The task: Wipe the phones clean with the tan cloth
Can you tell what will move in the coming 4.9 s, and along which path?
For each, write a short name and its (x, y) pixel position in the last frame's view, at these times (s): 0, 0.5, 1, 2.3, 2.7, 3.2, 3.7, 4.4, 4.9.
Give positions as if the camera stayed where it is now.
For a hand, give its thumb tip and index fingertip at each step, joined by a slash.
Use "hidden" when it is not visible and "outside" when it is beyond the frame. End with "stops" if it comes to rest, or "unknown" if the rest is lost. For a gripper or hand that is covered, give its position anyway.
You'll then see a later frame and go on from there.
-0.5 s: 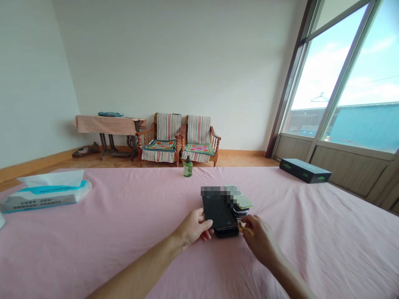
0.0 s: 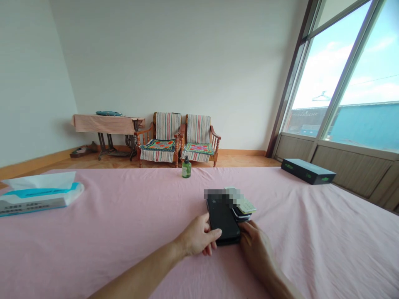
tan cloth: (243, 238) (240, 244) (238, 249) (243, 252) stops
left hand: (223, 230)/(219, 220) (213, 209)/(211, 203) (212, 193)/(211, 188) (212, 187)/(210, 184) (211, 201)/(207, 201) (216, 219)/(209, 222) (215, 220)/(209, 212) (213, 217)/(209, 217) (214, 216)/(209, 217)
right hand: (243, 233)/(230, 226) (245, 237)/(232, 229) (244, 253)/(237, 257) (242, 250)/(231, 232) (242, 248)/(232, 236) (242, 247)/(233, 235) (243, 246)/(234, 233) (243, 250)/(234, 242) (243, 249)/(234, 237)

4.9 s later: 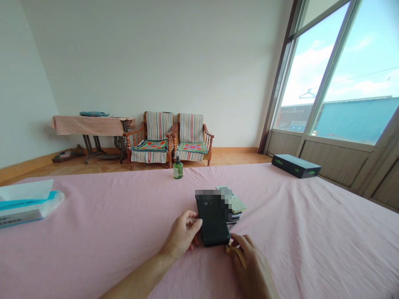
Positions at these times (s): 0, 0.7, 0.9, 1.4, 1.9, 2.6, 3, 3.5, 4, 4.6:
tan cloth: (238, 253) (245, 243) (247, 241) (237, 255) (224, 253) (206, 256) (198, 248) (220, 261) (241, 269) (253, 234)
black smartphone with patterned back: (213, 218) (214, 221) (213, 218) (212, 218) (204, 215) (191, 215) (181, 212) stops
stacked pair of dark smartphones: (216, 244) (216, 244) (216, 244) (217, 242) (204, 242) (188, 243) (180, 237) (184, 237) hidden hidden
left hand: (204, 219)/(200, 219) (218, 199)/(215, 189) (210, 200)/(203, 191) (214, 215)/(214, 214) (204, 209)/(205, 204) (189, 209)/(190, 205) (179, 207)/(179, 203) (184, 213)/(181, 197) (241, 225)/(238, 198) (239, 213)/(241, 204)
right hand: (235, 250)/(226, 238) (246, 241)/(241, 232) (245, 237)/(240, 230) (230, 239)/(216, 233) (217, 236)/(208, 226) (196, 231)/(191, 227) (190, 229)/(181, 221) (215, 248)/(212, 242) (237, 254)/(231, 252) (246, 225)/(243, 222)

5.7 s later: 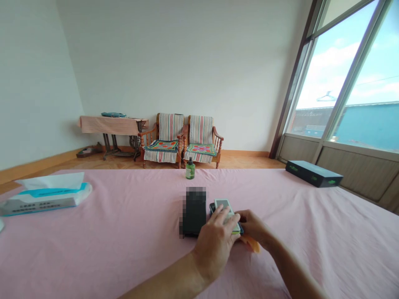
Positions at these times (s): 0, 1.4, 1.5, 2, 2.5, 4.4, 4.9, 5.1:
tan cloth: (251, 243) hidden hidden (253, 244) (247, 227) hidden hidden hidden
white keypad phone: (227, 215) (122, 211) (122, 212) (118, 219) stops
black keypad phone: (228, 222) (233, 221) (234, 222) (231, 218) (229, 216) (111, 209) (115, 212) (115, 213)
blue keypad phone with silver trim: hidden (226, 238) (227, 238) (226, 231) hidden (220, 220) stops
left hand: (236, 234)/(242, 215) (121, 221)/(122, 202) (120, 221)/(121, 203) (173, 220)/(176, 201) (245, 240)/(241, 216) (116, 217)/(115, 201) (118, 222)/(117, 204) (119, 223)/(117, 204)
right hand: (232, 226)/(232, 229) (232, 232)/(229, 227) (232, 232)/(229, 228) (233, 218)/(229, 219) (241, 212)/(237, 209) unknown

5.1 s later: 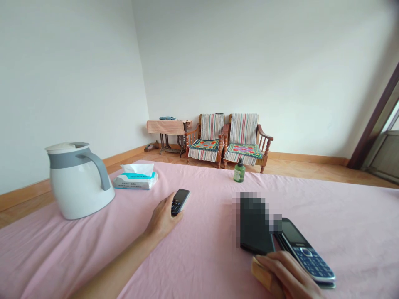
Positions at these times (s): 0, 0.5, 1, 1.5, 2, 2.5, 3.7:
tan cloth: hidden (286, 258) (327, 259) (326, 270) (329, 279) (318, 276) (316, 276)
black keypad phone: (179, 201) (188, 202) stops
blue keypad phone with silver trim: (302, 248) (302, 248) (302, 248) (305, 253) (308, 260) (182, 188) (179, 196)
left hand: (179, 210)/(177, 193) (184, 202)/(179, 184) (305, 297)/(295, 258) outside/(291, 248) (313, 272)/(306, 272) (182, 186)/(183, 190) (178, 207)/(173, 188)

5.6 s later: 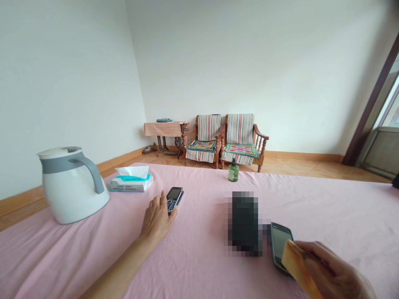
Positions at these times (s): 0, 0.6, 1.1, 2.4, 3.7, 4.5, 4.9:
tan cloth: (299, 268) (317, 266) (309, 264) (311, 269) (309, 268) (308, 259) (305, 267)
blue keypad phone with silver trim: (173, 199) (180, 206) stops
small gray touchscreen phone: (283, 247) (283, 247) (283, 241) (190, 192) (173, 193) (173, 198) (173, 198)
left hand: (173, 205)/(165, 191) (238, 256)/(249, 243) (307, 289)/(271, 239) (195, 189)/(192, 196) (176, 195)/(166, 186) (225, 226)/(228, 211) outside/(299, 261)
right hand: (301, 258)/(291, 250) (315, 245)/(302, 240) (311, 248)/(295, 242) (309, 248)/(299, 243) (308, 248)/(296, 242) (313, 245)/(300, 239) (303, 251)/(292, 245)

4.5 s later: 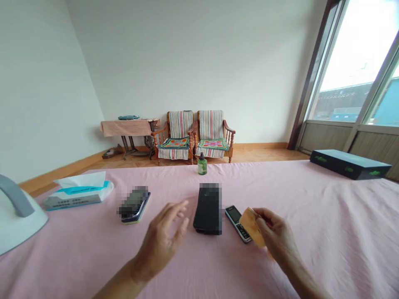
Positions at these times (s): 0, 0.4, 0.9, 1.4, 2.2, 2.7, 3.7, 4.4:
tan cloth: (253, 228) (251, 234) stops
blue keypad phone with silver trim: (134, 211) (134, 211) (134, 211) (134, 211) (134, 211) (134, 211) (125, 212) (124, 210)
silver and black keypad phone: (238, 223) (238, 223) (225, 226) (225, 230) (139, 187) (126, 198) stops
left hand: (185, 219)/(189, 205) (251, 262)/(248, 231) (246, 235)/(245, 234) (227, 223)/(238, 231) (139, 195)/(136, 180) (130, 200)/(120, 190) (140, 212)/(117, 192) (133, 214)/(123, 196)
right hand: (256, 216)/(249, 214) (250, 223)/(244, 220) stops

